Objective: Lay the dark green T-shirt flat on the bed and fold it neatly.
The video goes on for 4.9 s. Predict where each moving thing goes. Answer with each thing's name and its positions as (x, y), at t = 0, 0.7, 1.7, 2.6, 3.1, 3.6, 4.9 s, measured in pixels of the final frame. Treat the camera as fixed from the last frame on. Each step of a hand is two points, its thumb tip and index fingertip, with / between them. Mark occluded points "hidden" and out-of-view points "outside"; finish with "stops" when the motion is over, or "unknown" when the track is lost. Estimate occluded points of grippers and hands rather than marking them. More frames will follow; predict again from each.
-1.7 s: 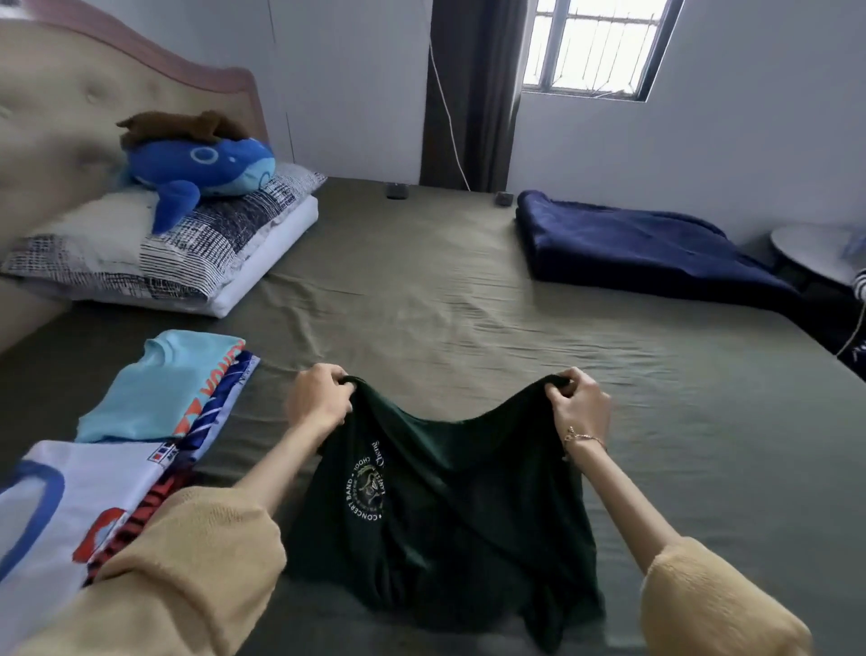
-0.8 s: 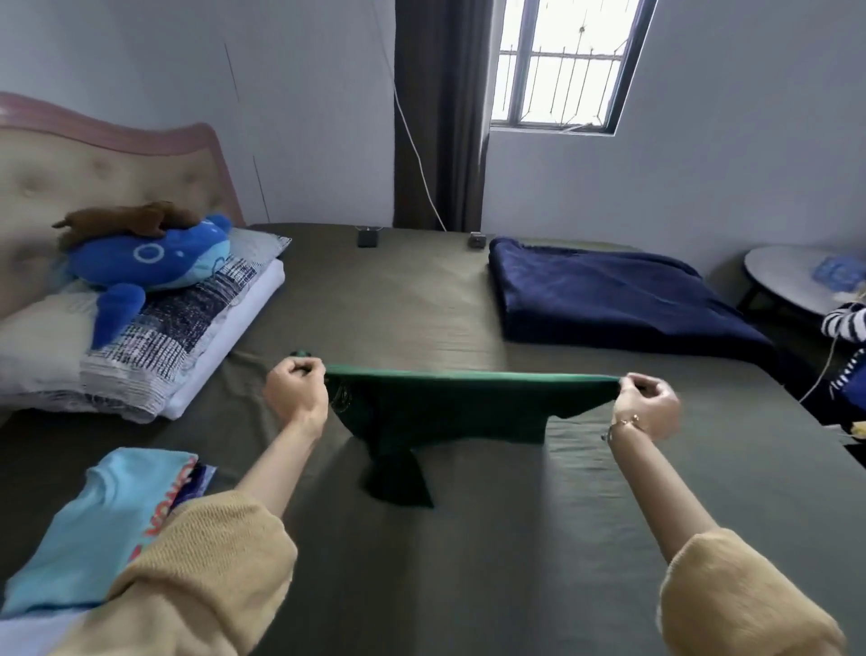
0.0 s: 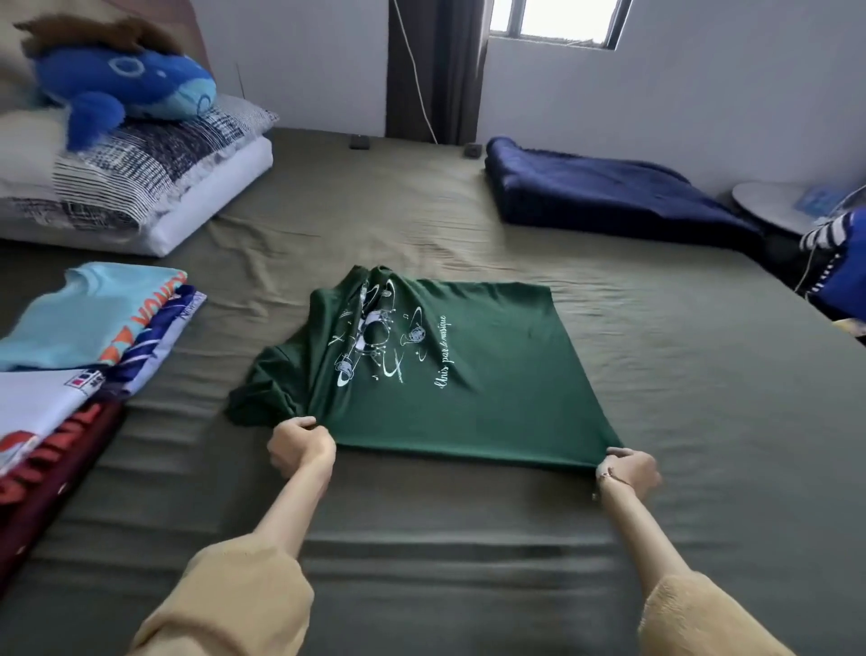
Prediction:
dark green T-shirt: (444, 369) (461, 453) (446, 454) (416, 413) (398, 429) (405, 435) (396, 480)
left hand: (314, 439)/(313, 419) (305, 545)/(292, 523) (236, 430)/(207, 432) (233, 416)/(195, 433) (206, 409)/(215, 422) (224, 435)/(218, 440) (155, 595)/(115, 621)
right hand: (625, 468)/(610, 452) (672, 563)/(670, 550) (362, 496)/(340, 488) (261, 396)/(263, 386) (212, 480)/(215, 438) (237, 533)/(237, 501) (203, 641)/(223, 594)

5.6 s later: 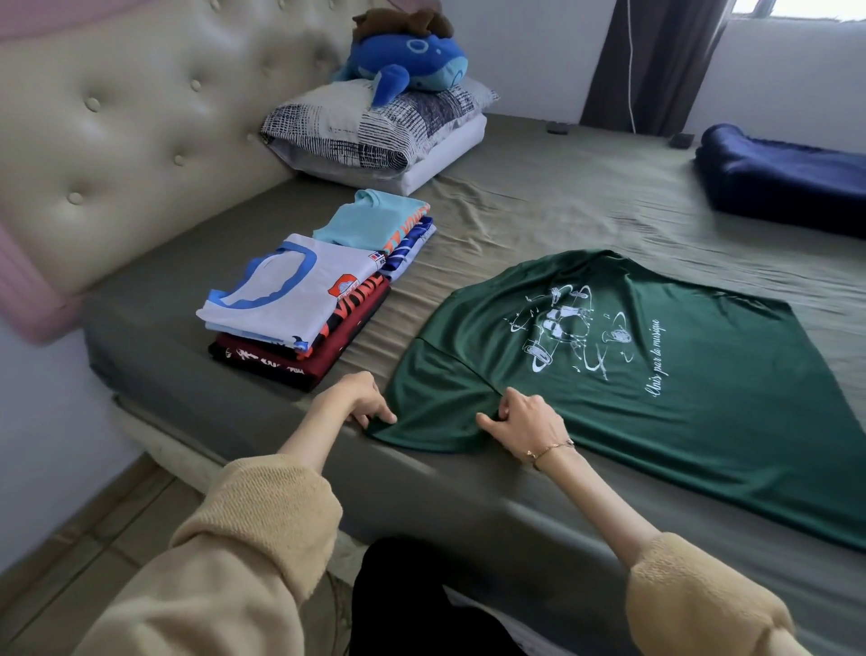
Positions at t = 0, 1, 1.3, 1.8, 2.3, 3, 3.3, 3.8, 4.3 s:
dark green T-shirt: (633, 372) (643, 376) (643, 370) (630, 352) (639, 340) (633, 305) (623, 303) (608, 291) (603, 292)
left hand: (396, 419)/(381, 408) (386, 419)/(372, 409) (389, 389)/(369, 364) (451, 312)/(430, 307) (538, 253)/(529, 252) (550, 235)/(553, 228) (529, 224)/(538, 209) (512, 238)/(513, 242) (506, 243)/(509, 241)
right hand: (479, 412)/(504, 414) (496, 423)/(511, 419) (531, 404)/(525, 403) (556, 331)/(552, 327) (606, 289)/(606, 286) (587, 222)/(595, 261) (570, 255)/(579, 263) (564, 218)/(564, 204) (540, 214)/(543, 221)

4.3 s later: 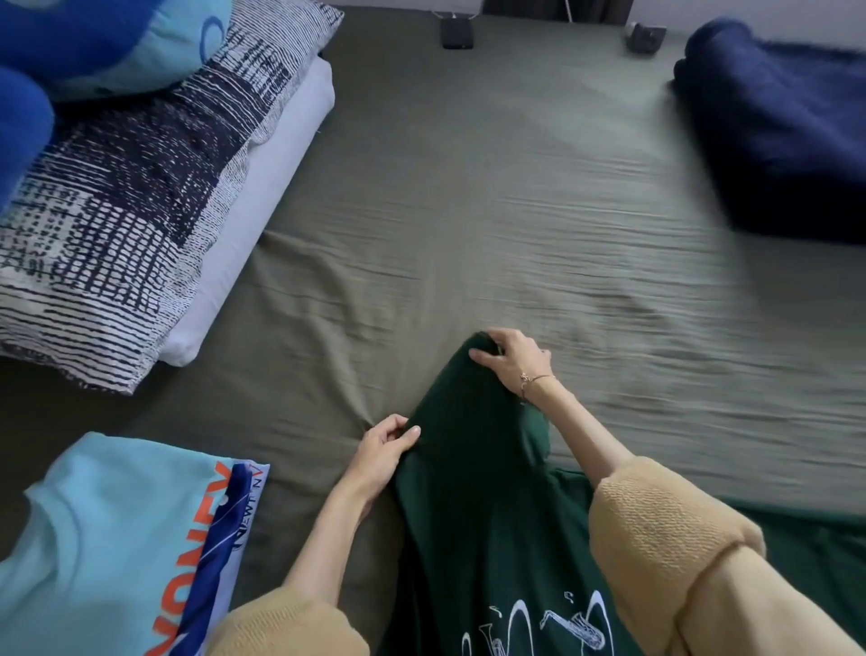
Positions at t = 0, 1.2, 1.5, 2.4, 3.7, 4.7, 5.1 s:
dark green T-shirt: (636, 633) outside outside outside outside outside outside
left hand: (419, 428)/(423, 435) (383, 458)/(394, 444) (382, 492)/(388, 495) outside outside (474, 533)/(461, 494) (625, 484)/(608, 450)
right hand: (469, 347)/(476, 344) (517, 440)/(510, 415) (417, 555)/(396, 546) (344, 533)/(347, 519) (351, 553)/(339, 554) (673, 516)/(647, 482) (821, 532)/(830, 515)

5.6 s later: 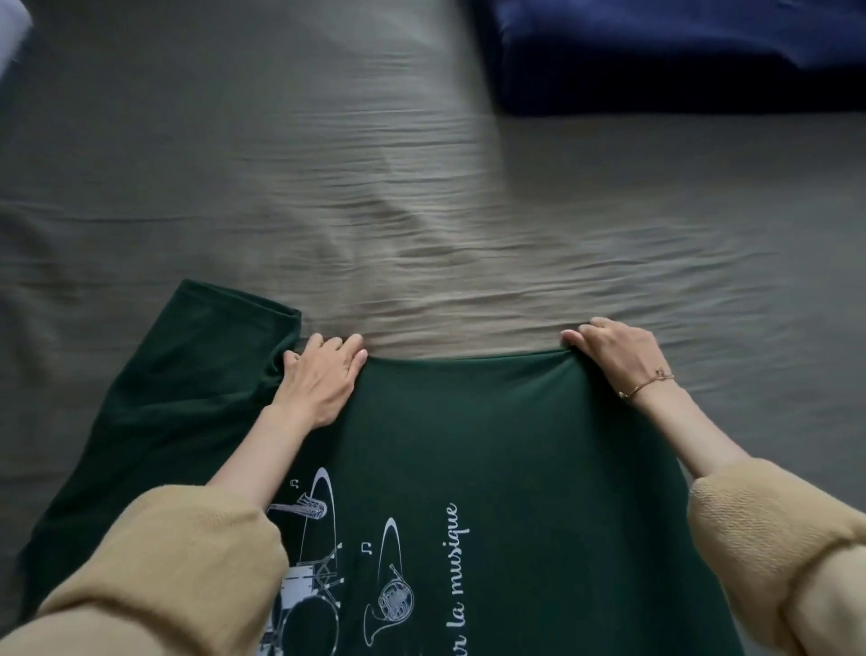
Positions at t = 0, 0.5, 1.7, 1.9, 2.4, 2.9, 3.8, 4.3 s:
dark green T-shirt: (419, 582) (422, 588) (427, 584) (439, 585) (422, 593) (412, 619) stops
left hand: (362, 348)/(352, 353) (278, 323)/(295, 307) (131, 370)/(126, 391) (115, 422)/(110, 420) (78, 508)/(66, 506) outside outside outside
right hand: (567, 327)/(589, 341) (479, 342)/(497, 346) (294, 302)/(313, 319) (279, 334)/(311, 328) (281, 493)/(292, 447) outside/(382, 600) outside outside

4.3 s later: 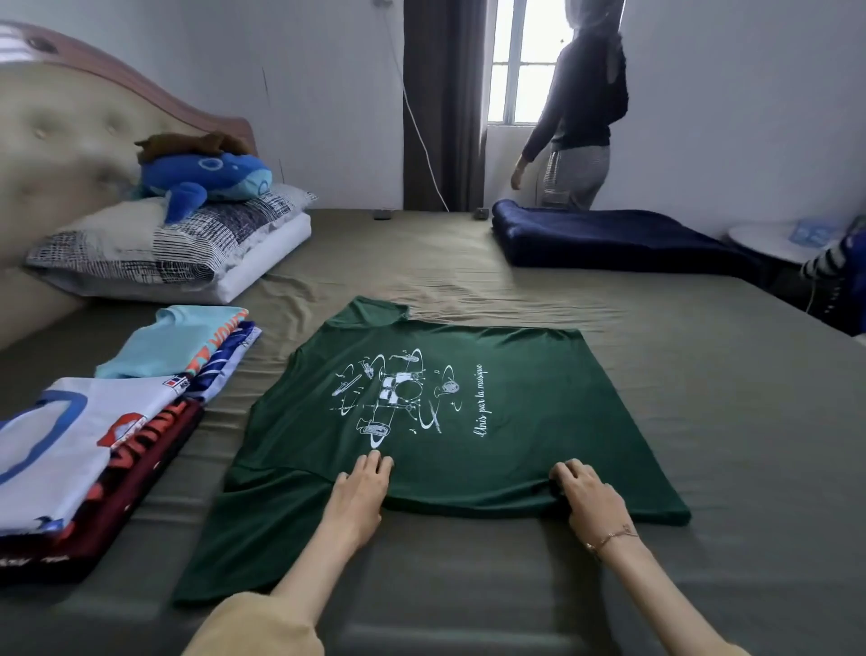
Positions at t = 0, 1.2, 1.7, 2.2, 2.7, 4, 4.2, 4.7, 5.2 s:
dark green T-shirt: (453, 413) (450, 396) (451, 395) (454, 389) (459, 390) (472, 398) stops
left hand: (368, 495)/(388, 452) (385, 390)/(388, 393) (404, 383)/(393, 377) (338, 403)/(340, 397) (264, 445)/(294, 418) (277, 392)/(274, 404) stops
right hand: (582, 495)/(553, 466) (622, 408)/(627, 410) (605, 394)/(623, 391) (497, 414)/(489, 400) (398, 443)/(381, 432) (363, 364)/(394, 349) (363, 368)/(367, 336) (346, 323)/(360, 327) (338, 343)/(346, 333)

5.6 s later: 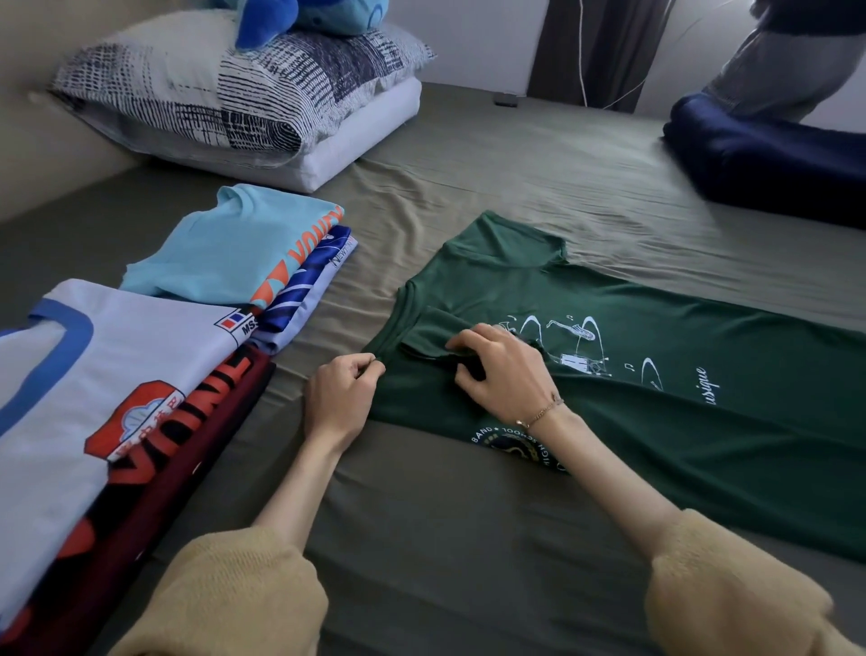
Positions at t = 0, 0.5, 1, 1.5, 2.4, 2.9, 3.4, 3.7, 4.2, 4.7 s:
dark green T-shirt: (643, 395) (645, 393) (638, 389) (604, 419) (604, 419) (604, 419) (604, 419) (604, 419) (599, 546) (608, 550)
left hand: (380, 361)/(373, 370) (379, 358)/(375, 376) (386, 357)/(370, 343) (448, 436)/(488, 364) (404, 520)/(446, 430) outside/(429, 548) (434, 609)/(443, 540) (535, 466)/(535, 441) (540, 371)/(578, 325) (499, 408)/(497, 404)
right hand: (460, 362)/(452, 347) (545, 369)/(522, 355) (584, 438)/(581, 352) outside/(832, 451) outside outside outside outside outside/(829, 409) outside

